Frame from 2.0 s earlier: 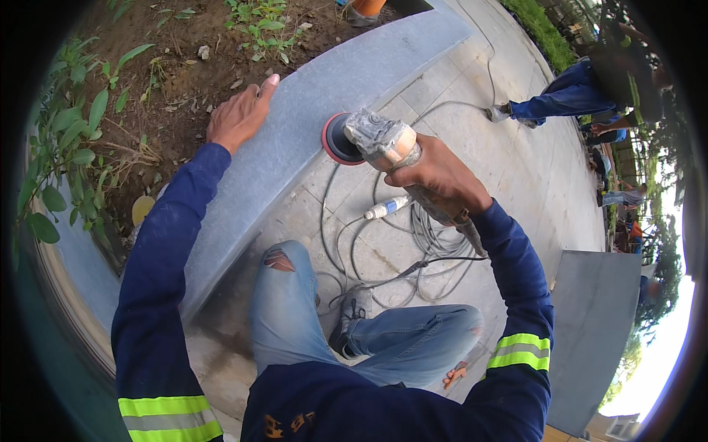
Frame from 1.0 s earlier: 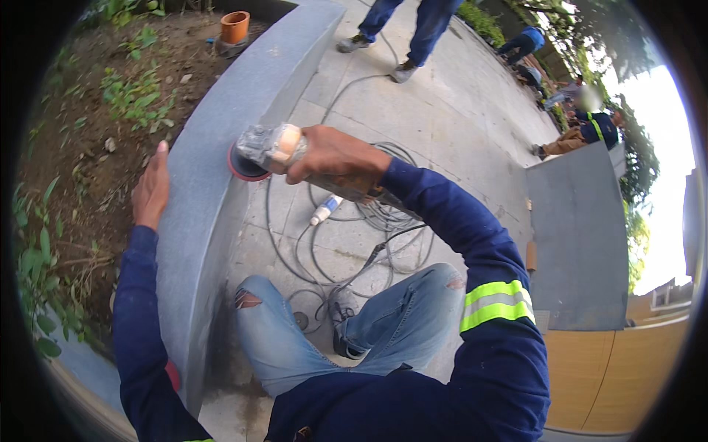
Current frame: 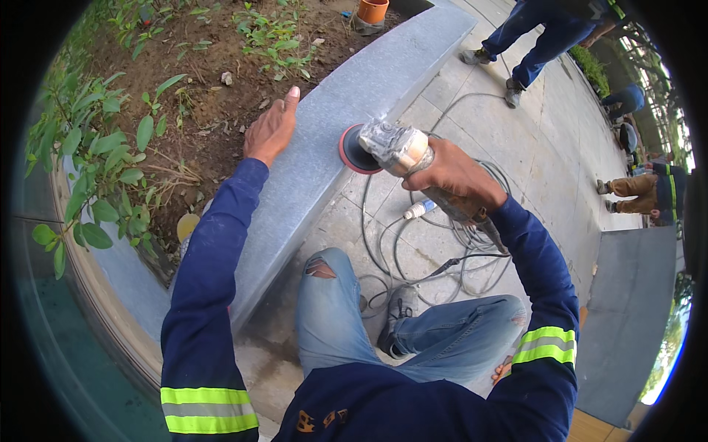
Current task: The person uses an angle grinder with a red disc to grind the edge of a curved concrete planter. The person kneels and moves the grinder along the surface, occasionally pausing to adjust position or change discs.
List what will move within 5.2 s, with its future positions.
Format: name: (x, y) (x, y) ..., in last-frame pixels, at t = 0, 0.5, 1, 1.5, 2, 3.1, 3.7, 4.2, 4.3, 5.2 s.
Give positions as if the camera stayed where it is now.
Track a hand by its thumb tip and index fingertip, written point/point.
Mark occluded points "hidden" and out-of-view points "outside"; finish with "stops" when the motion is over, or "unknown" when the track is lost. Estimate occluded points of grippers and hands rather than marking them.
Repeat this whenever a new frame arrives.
angle grinder with red disc: (420, 168) (415, 179) (447, 157) (363, 215) (373, 189) (355, 212) (351, 215) (351, 205) (348, 206) (388, 212)
left hand: (293, 91)/(282, 109) (292, 93)/(280, 107) (286, 90)/(273, 97) (268, 91)/(258, 109) (268, 89)/(260, 109) (248, 78)/(255, 100) (328, 293)/(307, 258) (343, 263)/(321, 238) (339, 267)/(319, 243) (348, 275)/(335, 240)
right hand: (412, 185)/(405, 160) (407, 199)/(404, 173) (438, 157)/(438, 144) (354, 224)/(359, 198) (365, 195)/(368, 173) (344, 222)/(347, 196) (343, 222)/(340, 202) (355, 214)/(352, 198) (352, 215)/(349, 200) (405, 204)/(383, 192)

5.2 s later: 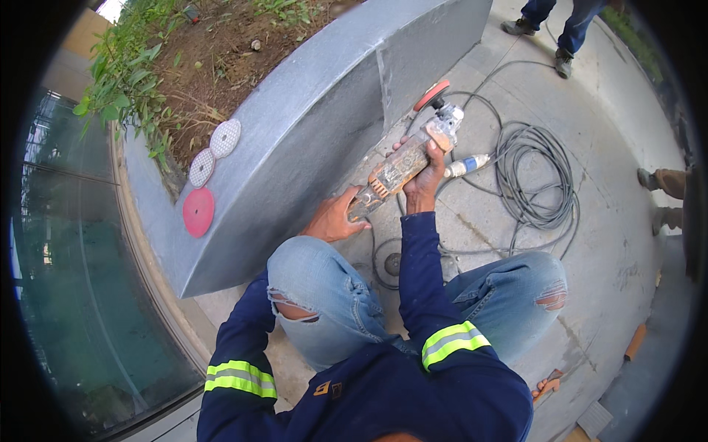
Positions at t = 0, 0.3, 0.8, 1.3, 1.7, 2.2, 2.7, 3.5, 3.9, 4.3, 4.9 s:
angle grinder with red disc: (412, 156) (397, 150) (389, 149) (395, 151) (399, 153) (407, 154) (407, 157) (406, 154) (399, 156) (413, 150) (499, 77)
left hand: (367, 229)/(357, 190) (371, 217)/(355, 191) (362, 218)/(352, 198) (368, 219)/(351, 190) (368, 218)/(354, 195) (366, 213)/(362, 203) (358, 204)/(365, 203) (370, 221)/(356, 194) (366, 222)/(353, 198) (359, 222)/(353, 196) (418, 142)/(398, 110)
right hand: (428, 144)/(406, 134) (406, 146)/(400, 135) (385, 147)/(383, 138) (394, 147)/(391, 139) (399, 147)/(397, 140) (407, 151)/(401, 142) (410, 152)/(405, 141) (407, 149)/(405, 140) (403, 151)/(399, 143) (413, 146)/(412, 138) (500, 55)/(496, 54)

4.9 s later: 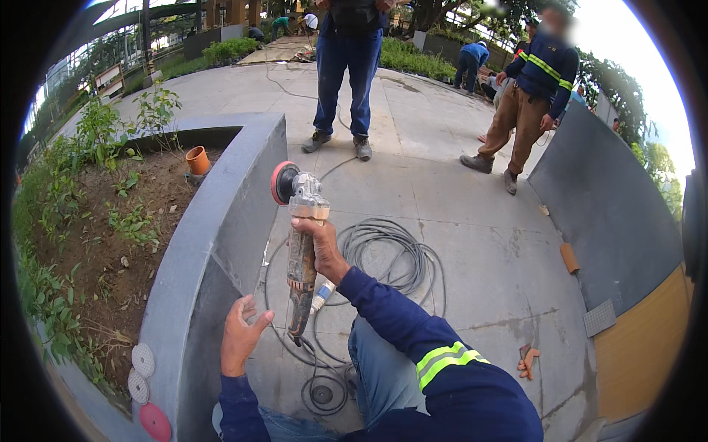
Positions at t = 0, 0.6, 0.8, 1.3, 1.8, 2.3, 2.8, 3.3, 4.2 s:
left hand: (273, 314)/(251, 295) (266, 306)/(252, 296) (265, 306)/(251, 297) (254, 305)/(243, 300) (243, 299)/(239, 297) (235, 297)/(236, 297) stops

